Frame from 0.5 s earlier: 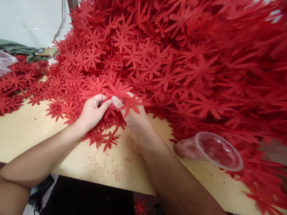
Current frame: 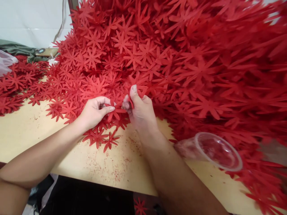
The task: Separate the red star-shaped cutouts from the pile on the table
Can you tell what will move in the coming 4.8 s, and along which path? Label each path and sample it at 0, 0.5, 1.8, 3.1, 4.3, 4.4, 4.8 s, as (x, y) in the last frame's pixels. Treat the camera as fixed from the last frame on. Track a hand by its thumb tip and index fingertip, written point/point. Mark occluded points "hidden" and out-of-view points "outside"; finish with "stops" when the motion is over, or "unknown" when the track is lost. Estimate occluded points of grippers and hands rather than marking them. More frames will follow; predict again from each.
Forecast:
stack of red star-shaped cutouts: (137, 91) (138, 88) (125, 101) (127, 98) (127, 97) (135, 93) (127, 95)
left hand: (117, 108)/(112, 109) (113, 95)/(104, 105) (119, 112)/(113, 108) (113, 102)/(106, 107) (115, 97)/(106, 109) (114, 98)/(107, 109) (86, 94)/(92, 91)
right hand: (128, 83)/(128, 99) (129, 81)/(131, 100) (114, 96)/(118, 98) (122, 89)/(125, 96) (115, 95)/(123, 96) (125, 91)/(134, 92) (115, 103)/(126, 86)

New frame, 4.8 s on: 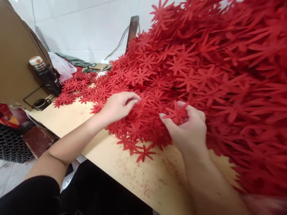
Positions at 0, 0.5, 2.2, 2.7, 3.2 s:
left hand: (135, 101)/(140, 100) (98, 94)/(93, 89) (169, 95)/(171, 86) (192, 106)/(175, 92) (224, 100)/(188, 84)
right hand: (161, 117)/(177, 103) (159, 117)/(167, 107) (209, 111)/(155, 94) (234, 121)/(169, 95) (263, 150)/(170, 92)

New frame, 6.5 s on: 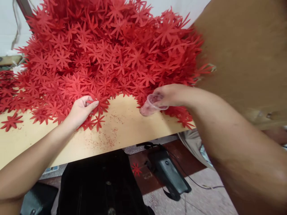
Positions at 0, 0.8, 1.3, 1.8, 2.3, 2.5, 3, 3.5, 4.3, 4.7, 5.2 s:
stack of red star-shaped cutouts: (93, 102) (101, 98) (95, 101) (101, 102) (101, 99) (108, 100) (101, 102) (106, 100) (108, 100) (113, 99) (107, 97)
left hand: (100, 103)/(93, 106) (94, 98)/(96, 99) (100, 99)/(103, 100) (101, 100)/(98, 99) (92, 99)/(90, 98) (92, 99)/(89, 99) (99, 98)/(93, 108) (96, 99)/(92, 105) (99, 98)/(91, 106) (92, 92)/(91, 104) (97, 98)/(93, 103)
right hand: (153, 107)/(155, 104) (100, 96)/(105, 103) (92, 99)/(95, 106) (91, 103)/(98, 104) (97, 102)/(101, 100) (102, 100)/(107, 99) (96, 103)/(101, 105) (105, 91)/(107, 99) (106, 93)/(107, 97) (107, 91)/(109, 101) (101, 97)/(105, 100)

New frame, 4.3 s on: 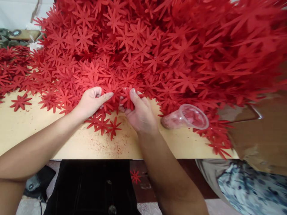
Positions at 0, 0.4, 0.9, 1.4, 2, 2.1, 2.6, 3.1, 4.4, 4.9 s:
stack of red star-shaped cutouts: (128, 98) (133, 98) (128, 95) (143, 93) (140, 91) (143, 92) (140, 95) (146, 89) (142, 89) (138, 92)
left hand: (116, 93)/(104, 101) (110, 84)/(105, 98) (114, 92)/(107, 98) (116, 88)/(114, 90) (142, 91)/(141, 84) (143, 93)/(142, 86) (119, 87)/(121, 81) (126, 86)/(126, 88) (117, 87)/(125, 77) (127, 84)/(125, 85)
right hand: (128, 89)/(127, 94) (129, 87)/(128, 99) (121, 94)/(124, 98) (142, 81)/(140, 92) (136, 84)/(135, 100) (140, 82)/(136, 99) (132, 88)/(132, 97) (140, 85)/(137, 91) (136, 88)/(137, 91) (131, 93)/(129, 93)

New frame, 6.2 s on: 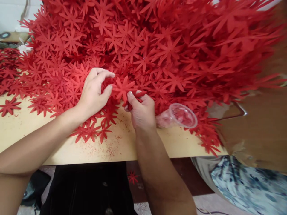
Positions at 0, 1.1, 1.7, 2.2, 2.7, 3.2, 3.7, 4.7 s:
stack of red star-shaped cutouts: (128, 91) (129, 92) (123, 92) (128, 94) (125, 95) (130, 89) (128, 93) (138, 88)
left hand: (112, 86)/(116, 79) (112, 86)/(112, 78) (120, 86)/(120, 89) (118, 79)/(111, 89) (116, 98)/(123, 99) (123, 94)/(121, 96) (127, 89)/(115, 102) (122, 96)/(118, 97)
right hand: (127, 89)/(129, 96) (125, 90)/(124, 94) (124, 91)/(121, 98) (133, 85)/(129, 101) (116, 97)/(122, 91) (128, 89)/(129, 92) (118, 93)/(120, 94) (134, 87)/(136, 92)

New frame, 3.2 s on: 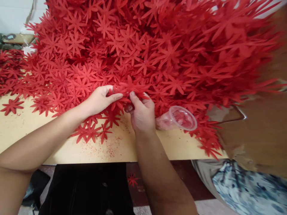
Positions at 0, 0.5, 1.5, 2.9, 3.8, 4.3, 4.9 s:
stack of red star-shaped cutouts: (130, 91) (129, 95) (139, 90) (138, 91) (127, 90) (124, 91) (123, 89)
left hand: (124, 95)/(122, 98) (128, 91)/(116, 103) (123, 97)/(118, 98) (124, 92)/(112, 96) (112, 88)/(117, 78) (120, 94)/(119, 94) (108, 81)/(107, 64)
right hand: (128, 91)/(130, 94) (119, 95)/(121, 95) (135, 89)/(137, 94) (131, 89)/(129, 94) (124, 90)/(121, 96) (112, 101)/(113, 103) (121, 93)/(124, 106)

